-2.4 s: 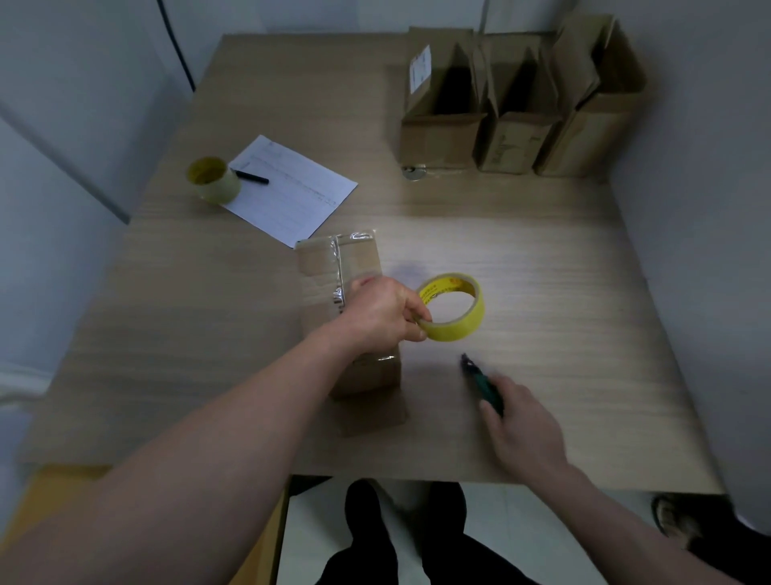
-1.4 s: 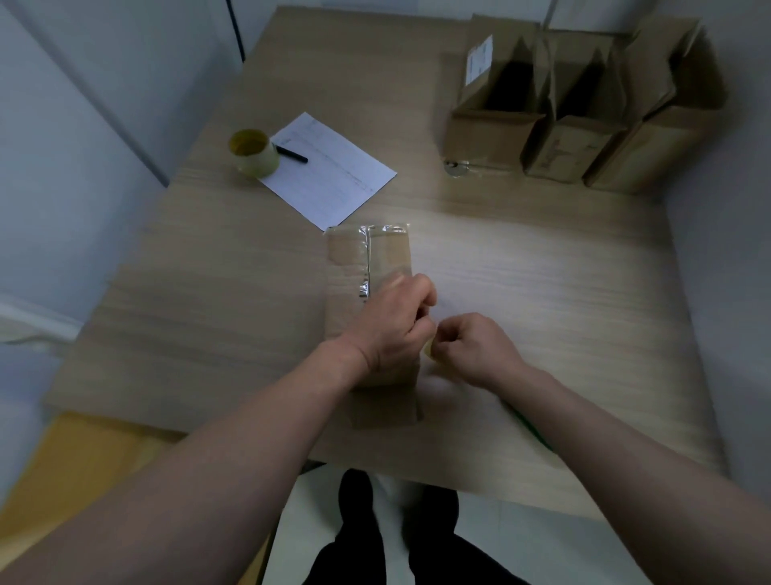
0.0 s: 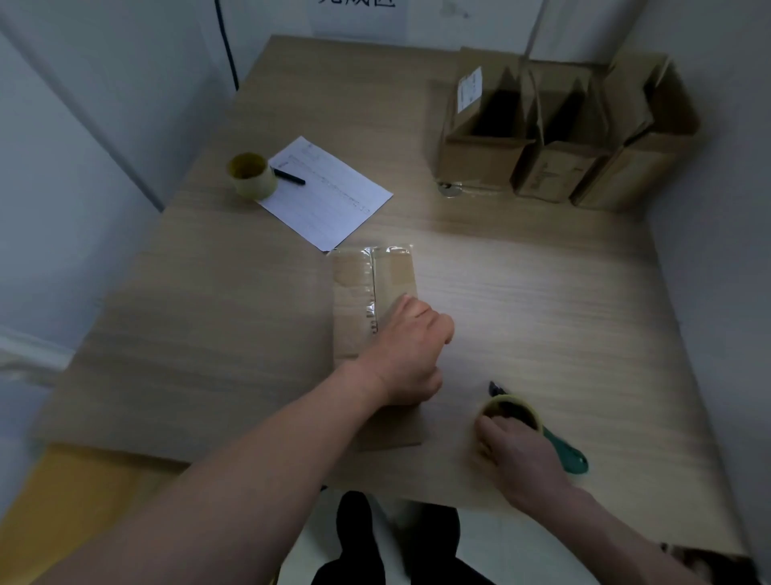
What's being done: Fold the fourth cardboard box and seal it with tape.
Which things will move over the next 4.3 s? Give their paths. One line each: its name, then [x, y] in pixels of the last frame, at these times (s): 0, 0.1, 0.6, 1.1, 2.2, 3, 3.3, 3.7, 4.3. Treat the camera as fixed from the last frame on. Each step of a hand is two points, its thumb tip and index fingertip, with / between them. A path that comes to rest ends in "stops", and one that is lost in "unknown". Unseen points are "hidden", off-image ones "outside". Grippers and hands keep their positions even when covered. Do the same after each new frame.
narrow brown cardboard box: [375, 332] [375, 332] [376, 323] [379, 323] [386, 328] [383, 330] [376, 329] [407, 232] [429, 236]
left hand: [430, 368]/[438, 341] [431, 364]/[440, 343] [390, 357]/[378, 329] [391, 378]/[372, 332] [336, 238]/[351, 257] [370, 302]/[324, 273] [333, 287]/[341, 295] [323, 218]/[348, 225] [447, 277]/[389, 218]
right hand: [476, 461]/[488, 446] [464, 438]/[483, 431] [388, 358]/[388, 326] [421, 306]/[426, 271] [390, 234]/[387, 254] [356, 229]/[369, 259] [409, 271]/[397, 301] [489, 202]/[443, 232] [431, 256]/[454, 223]

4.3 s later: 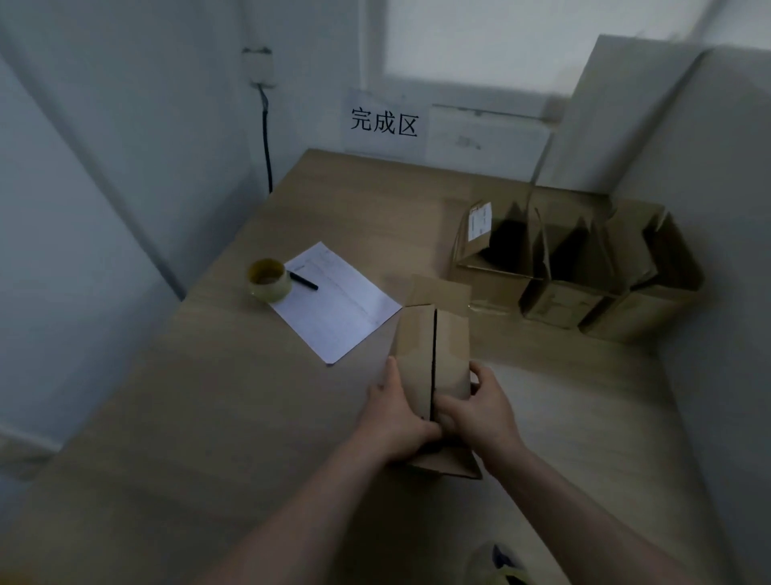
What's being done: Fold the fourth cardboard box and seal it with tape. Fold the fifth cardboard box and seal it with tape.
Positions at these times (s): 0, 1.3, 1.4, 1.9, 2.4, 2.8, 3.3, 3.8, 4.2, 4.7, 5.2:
narrow brown cardboard box: [434, 376] [428, 255] [429, 253] [424, 239] [431, 236] [435, 237] [437, 237] [430, 244] [430, 244] hidden hidden
left hand: [449, 431]/[394, 352] [395, 255]/[403, 266] [398, 251]/[408, 263] [394, 240]/[403, 250] [406, 230]/[417, 239] [409, 234]/[417, 233] [421, 234]/[421, 226] [352, 257]/[348, 269] [127, 405]/[104, 379] unknown
right hand: [434, 400]/[460, 362] [447, 250]/[451, 233] [447, 251]/[449, 236] [457, 245]/[449, 230] [452, 242]/[449, 224] [478, 261]/[468, 222] [482, 273]/[465, 228] [411, 271]/[395, 231] [201, 373]/[159, 338] outside unknown

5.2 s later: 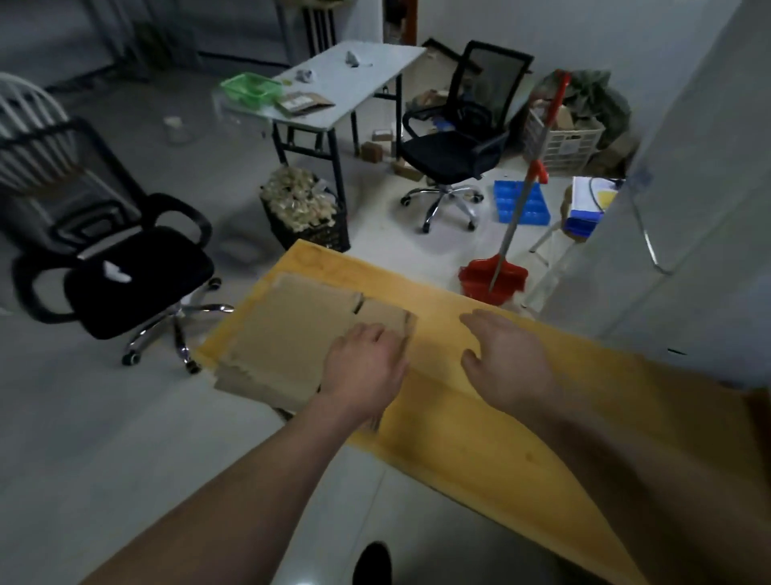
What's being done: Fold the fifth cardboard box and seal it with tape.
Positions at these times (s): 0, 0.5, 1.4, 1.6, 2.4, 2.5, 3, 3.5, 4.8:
cardboard box with barcode label and black marks: [307, 344] [322, 347] [336, 325] [356, 302] [525, 382] [527, 380] [523, 389] [660, 429] outside
left hand: [406, 355]/[394, 336] [306, 364]/[301, 327] [281, 355]/[271, 311] [274, 287]/[291, 271] [506, 310]/[496, 289] [495, 305]/[495, 297] [493, 331]/[496, 331] [640, 351]/[632, 354] outside
right hand: [467, 351]/[463, 313] [342, 399]/[363, 339] [365, 369]/[380, 323] [415, 293]/[408, 290] [591, 382]/[607, 385] [574, 358]/[590, 373] [577, 387]/[646, 384] outside outside

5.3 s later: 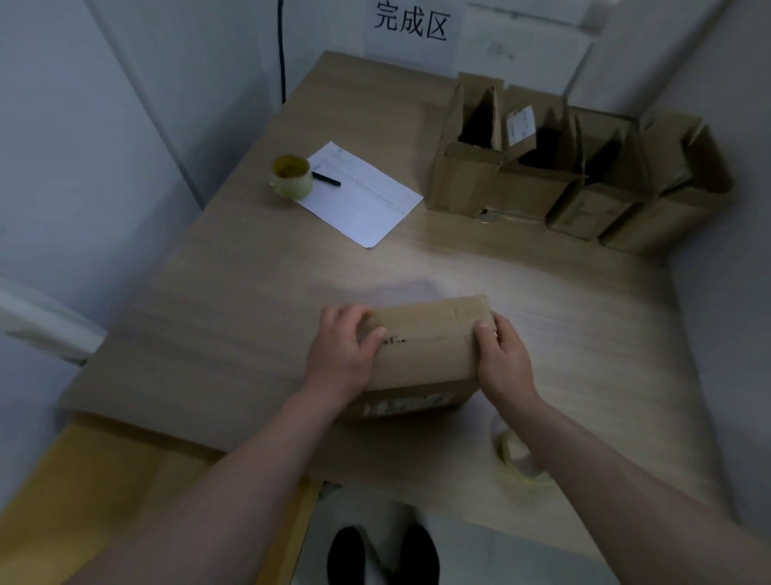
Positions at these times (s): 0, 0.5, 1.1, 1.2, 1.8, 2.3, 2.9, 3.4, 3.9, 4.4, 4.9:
cardboard box with barcode label and black marks: [416, 357] [408, 351] [422, 327] [429, 335] [423, 354] [417, 353] [387, 337] [374, 339] [376, 337] [378, 340] [386, 348]
left hand: [381, 328]/[370, 314] [358, 306]/[352, 298] [380, 277]/[365, 265] [392, 287]/[376, 271] [377, 308]/[371, 314] [366, 298]/[360, 328] [317, 278]/[326, 303] [306, 277]/[309, 301] [313, 276]/[309, 295] [317, 269]/[313, 286] [328, 282]/[315, 294]
right hand: [481, 319]/[479, 311] [470, 314]/[475, 307] [489, 279]/[486, 265] [496, 293]/[491, 281] [490, 317]/[479, 313] [485, 318]/[491, 298] [458, 292]/[439, 318] [457, 298]/[427, 319] [453, 293]/[422, 317] [451, 294]/[431, 322] [432, 313]/[424, 337]

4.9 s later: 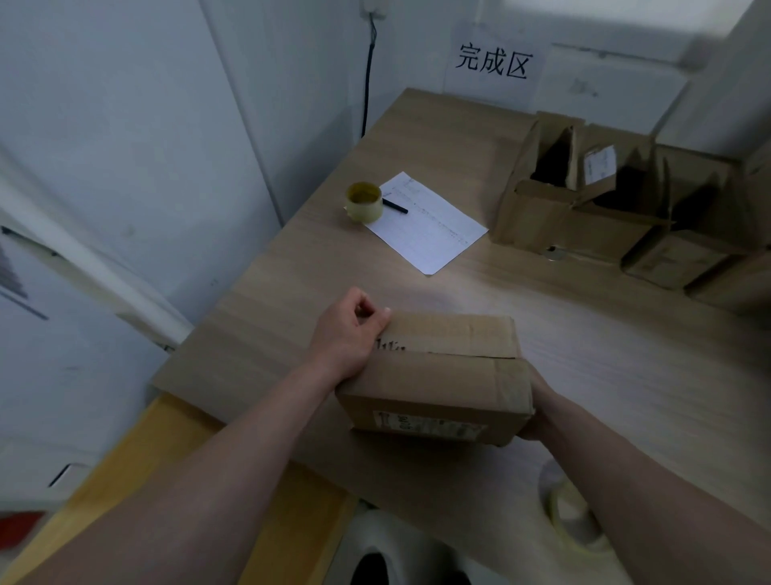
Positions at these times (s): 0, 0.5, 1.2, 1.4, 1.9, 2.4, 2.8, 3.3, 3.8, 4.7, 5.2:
cardboard box with barcode label and black marks: [437, 376] [475, 410] [474, 412] [472, 414] [468, 414] [469, 418] [464, 418] [468, 427] [462, 426] [459, 421] [470, 421]
yellow tape roll: [582, 516] [582, 516] [582, 516] [582, 516] [582, 516] [579, 506] [555, 415] [521, 409] [519, 397] [451, 393] [451, 388]
left hand: [389, 305]/[376, 315] [434, 354]/[415, 360] [430, 361]/[425, 361] [432, 357]/[424, 362] [499, 425]/[483, 391] [503, 428]/[486, 390] [493, 427]/[480, 397] [484, 370]/[488, 348] [487, 359]/[487, 374] [377, 391]/[379, 412] [414, 362]/[427, 356]
right hand: [487, 347]/[476, 370] [527, 397]/[520, 410] [532, 357]/[521, 377] [532, 364]/[517, 380] [567, 393]/[553, 390] [601, 558]/[593, 544] [579, 426]/[580, 441] [532, 399]/[526, 417] [516, 417]/[528, 398] [468, 407]/[483, 396] [465, 400]/[481, 391]

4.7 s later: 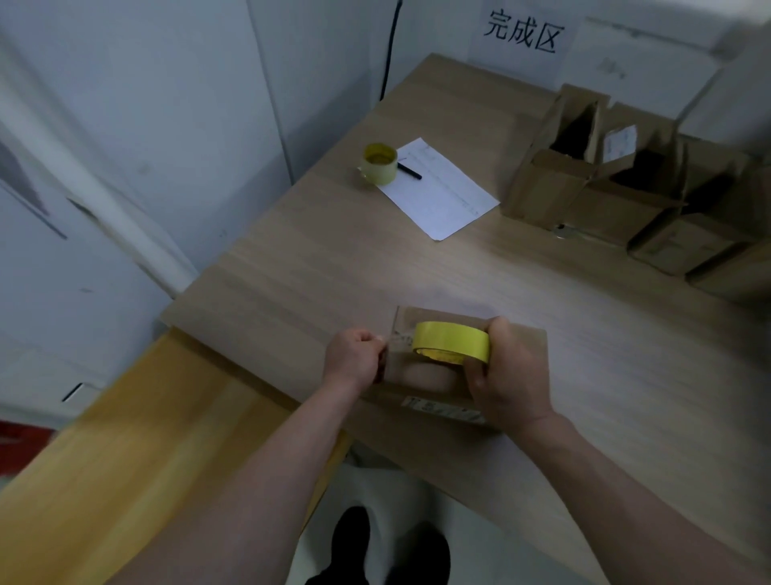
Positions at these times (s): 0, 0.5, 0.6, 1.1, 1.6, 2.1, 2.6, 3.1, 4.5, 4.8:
cardboard box with barcode label and black marks: [458, 368] [468, 369] [466, 369] [470, 365] [474, 363] [465, 350] [468, 338] [478, 314] [488, 307] [488, 307]
yellow tape roll: [452, 344] [452, 340] [458, 338] [580, 372] [570, 394] [557, 422] [506, 450] [481, 406] [455, 411] [457, 419]
green utility knife: [600, 488] [600, 488] [600, 488] [600, 488] [600, 488] [600, 488] hidden hidden [590, 430] [526, 413]
left hand: [381, 337]/[382, 355] [419, 311]/[432, 307] [409, 313]/[425, 305] [412, 312]/[425, 302] [416, 317]/[424, 303] [469, 292]/[447, 266] [481, 290]/[484, 274] [506, 412]/[480, 377] [465, 373]/[460, 374] [463, 378]/[460, 383]
right hand: [467, 354]/[484, 345] [465, 349]/[481, 342] [470, 359]/[483, 341] [568, 333]/[572, 333] [553, 357]/[560, 314] [518, 354]/[524, 331] [487, 366]/[494, 316] [484, 332]/[502, 293] [584, 443]/[580, 422] [518, 417]/[511, 395]

